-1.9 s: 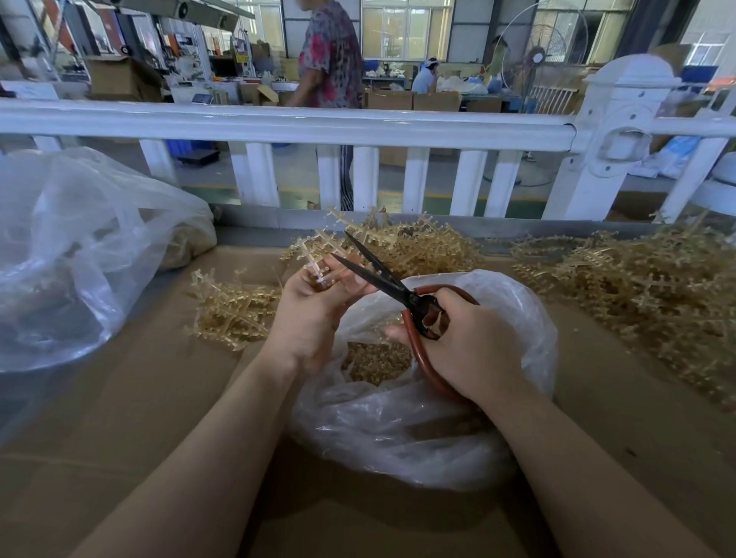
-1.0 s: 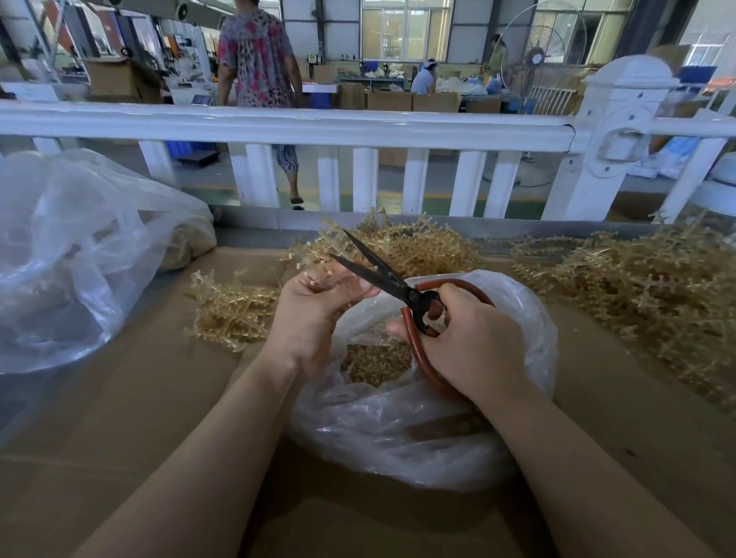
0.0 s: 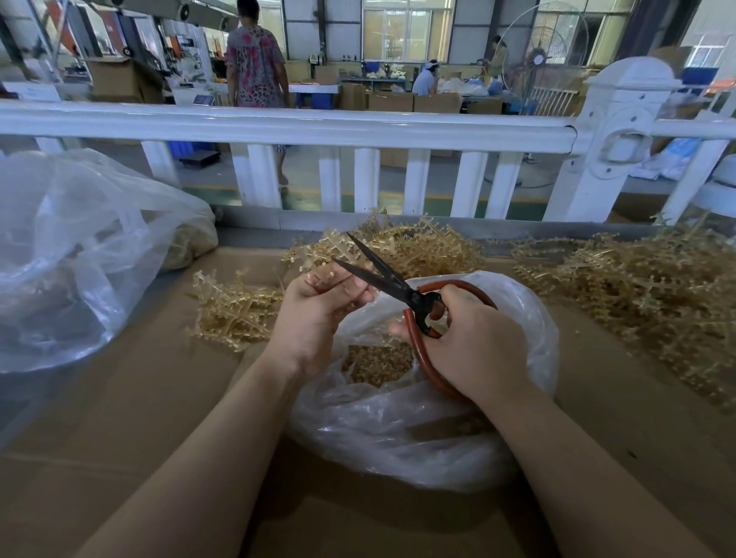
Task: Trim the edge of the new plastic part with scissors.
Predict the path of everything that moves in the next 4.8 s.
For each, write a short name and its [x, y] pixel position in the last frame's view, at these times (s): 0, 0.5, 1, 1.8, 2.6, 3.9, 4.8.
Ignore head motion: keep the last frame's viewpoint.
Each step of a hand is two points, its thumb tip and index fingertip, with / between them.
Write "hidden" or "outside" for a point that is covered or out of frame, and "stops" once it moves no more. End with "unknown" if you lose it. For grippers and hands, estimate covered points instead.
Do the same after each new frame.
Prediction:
gold branched plastic part: [333, 268] [334, 269] [340, 266] [348, 270] [361, 276] [372, 283] [373, 282]
left hand: [365, 287]/[366, 290] [364, 283]/[363, 289] [369, 280]/[359, 281] [356, 281]/[362, 276] [368, 288]/[369, 285] [360, 271]/[365, 277] [368, 280]/[373, 277]
right hand: [396, 321]/[425, 312] [388, 320]/[443, 328] [392, 320]/[448, 334] [392, 319]/[437, 317] [389, 320]/[435, 320] [396, 322]/[439, 330] [392, 318]/[428, 307]

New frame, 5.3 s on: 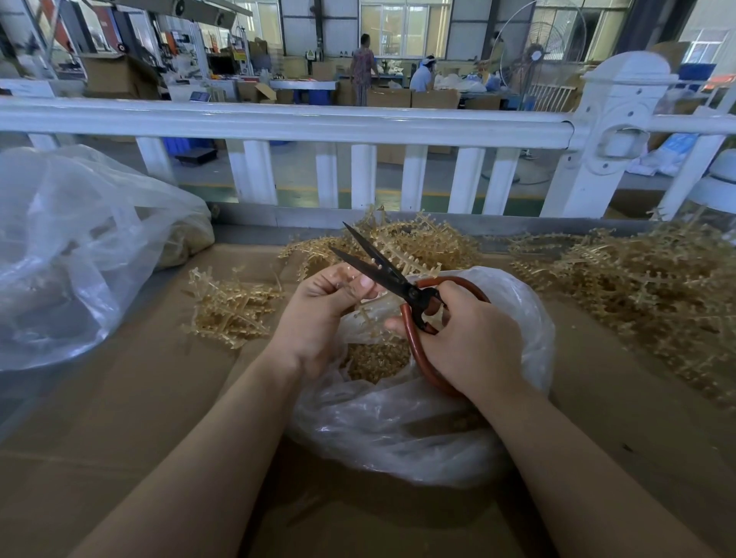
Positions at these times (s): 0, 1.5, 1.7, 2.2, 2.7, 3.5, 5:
red-handled scissors: [414, 296] [411, 300] [421, 287] [422, 288] [450, 273] [426, 286] [410, 300]
gold branched plastic part: [373, 283] [370, 276] [380, 280] [389, 292] [403, 281] [352, 255] [349, 261]
left hand: [374, 282]/[379, 285] [355, 272]/[359, 274] [373, 281]/[380, 281] [384, 288]/[387, 271] [401, 307]/[399, 319] [362, 277]/[362, 268] [359, 277]/[354, 277]
right hand: [390, 316]/[418, 300] [387, 314]/[412, 315] [401, 300]/[407, 298] [397, 309]/[407, 306] [420, 286]/[424, 296] [397, 303]/[417, 294] [392, 315]/[419, 315]

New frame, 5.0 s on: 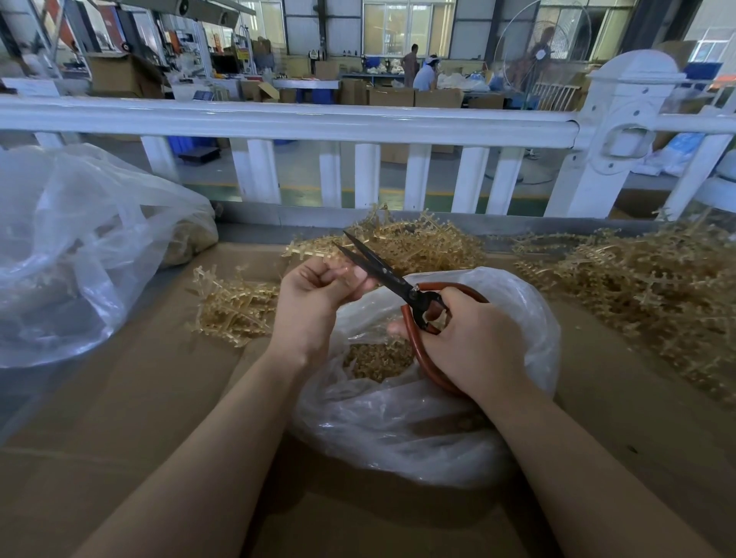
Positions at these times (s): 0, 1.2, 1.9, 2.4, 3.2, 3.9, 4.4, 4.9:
red-handled scissors: [415, 299] [417, 299] [418, 300] [418, 300] [418, 294] [424, 286] [418, 292] [414, 294]
gold branched plastic part: [354, 260] [363, 260] [363, 259] [366, 261] [378, 270] [403, 294] [392, 293] [378, 276]
left hand: [364, 276]/[358, 277] [360, 279]/[366, 286] [363, 278]/[370, 287] [365, 281]/[369, 291] [376, 287]/[382, 289] [404, 306]/[394, 305] [386, 291]/[382, 292] [373, 284]/[363, 281]
right hand: [397, 315]/[423, 315] [393, 316]/[432, 322] [394, 319]/[426, 315] [396, 322]/[430, 324] [392, 317]/[414, 311] [403, 303]/[410, 304] [403, 305]/[407, 309] [391, 318]/[415, 301]

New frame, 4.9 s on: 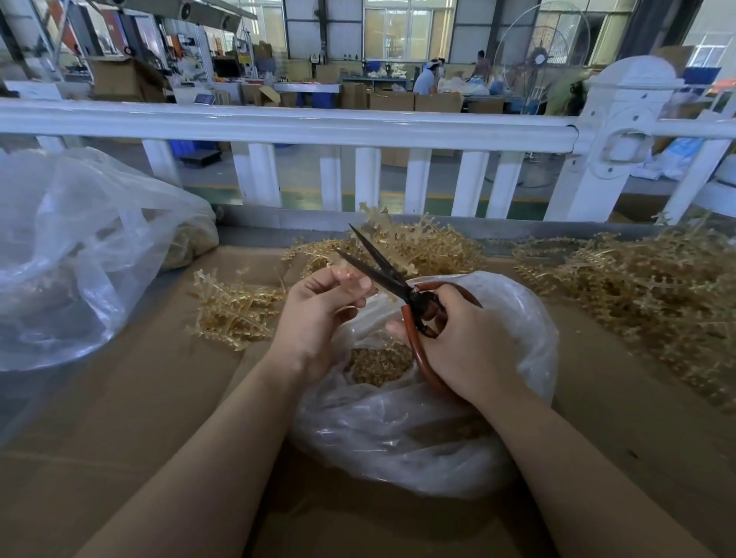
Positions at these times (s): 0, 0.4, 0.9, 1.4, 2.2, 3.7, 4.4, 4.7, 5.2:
left hand: [372, 288]/[362, 284] [369, 292]/[369, 286] [374, 296]/[370, 292] [371, 292]/[372, 291] [379, 295]/[377, 294] [361, 282]/[366, 286] [369, 284]/[382, 278] [371, 283]/[384, 281] [369, 286]/[382, 284]
right hand: [390, 322]/[414, 305] [388, 324]/[425, 314] [390, 324]/[430, 322] [402, 316]/[430, 322] [393, 320]/[423, 313] [390, 321]/[429, 320] [391, 321]/[419, 307] stops

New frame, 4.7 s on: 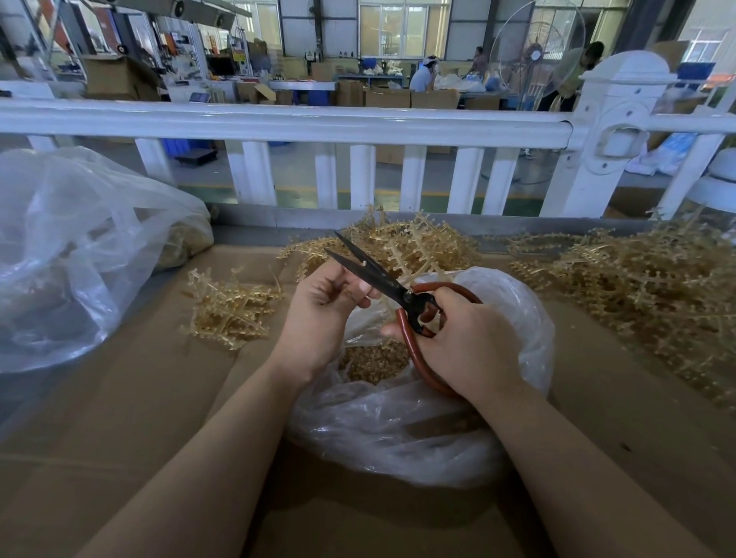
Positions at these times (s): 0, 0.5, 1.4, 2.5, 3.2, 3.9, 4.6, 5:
red-handled scissors: [411, 301] [410, 301] [420, 291] [462, 269] [421, 293] [412, 300] stops
gold branched plastic part: [376, 278] [374, 279] [374, 279] [392, 276] [337, 250] [344, 253] stops
left hand: [366, 281]/[378, 278] [364, 284]/[376, 281] [360, 279]/[365, 281] [383, 296]/[383, 296] [354, 265]/[354, 262] [369, 283]/[368, 283] [366, 281]/[366, 278] [370, 284]/[369, 283]
right hand: [385, 320]/[413, 305] [385, 318]/[413, 305] [394, 310]/[410, 308] [432, 281]/[431, 281] [390, 313]/[414, 292] [387, 321]/[415, 306] stops

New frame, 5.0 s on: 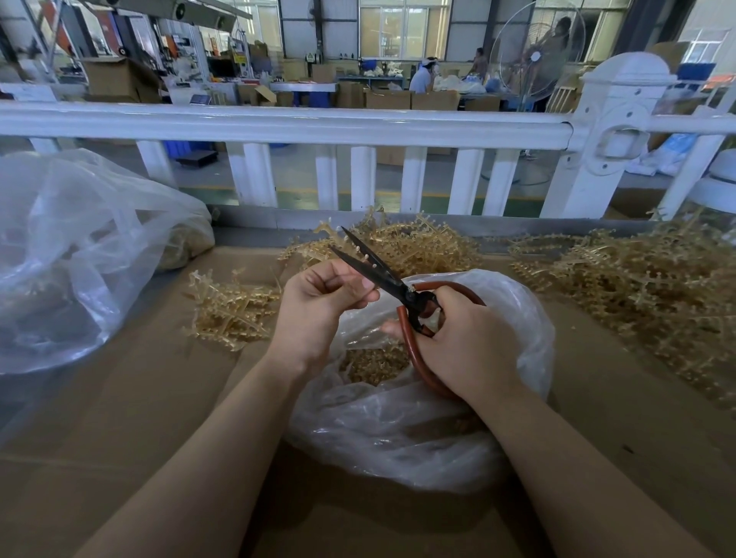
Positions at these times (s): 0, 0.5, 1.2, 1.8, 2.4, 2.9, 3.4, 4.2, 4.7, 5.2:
red-handled scissors: [411, 300] [409, 300] [410, 298] [420, 293] [423, 285] [426, 284] [412, 298] stops
gold branched plastic part: [347, 250] [347, 252] [352, 253] [367, 262] [394, 296] [382, 290] [362, 294] [357, 293] stops
left hand: [371, 285]/[370, 285] [374, 283]/[373, 278] [376, 289]/[375, 283] [378, 293]/[350, 276] [401, 314]/[373, 294] [383, 285]/[382, 291] [356, 274]/[362, 275] [354, 277]/[367, 275] [361, 281]/[370, 274] [364, 278]/[368, 280]
right hand: [388, 318]/[416, 310] [387, 317]/[419, 319] [390, 315]/[420, 312] [407, 301]/[409, 303] [403, 305]/[406, 310] [402, 300]/[409, 301] [384, 321]/[414, 305] stops

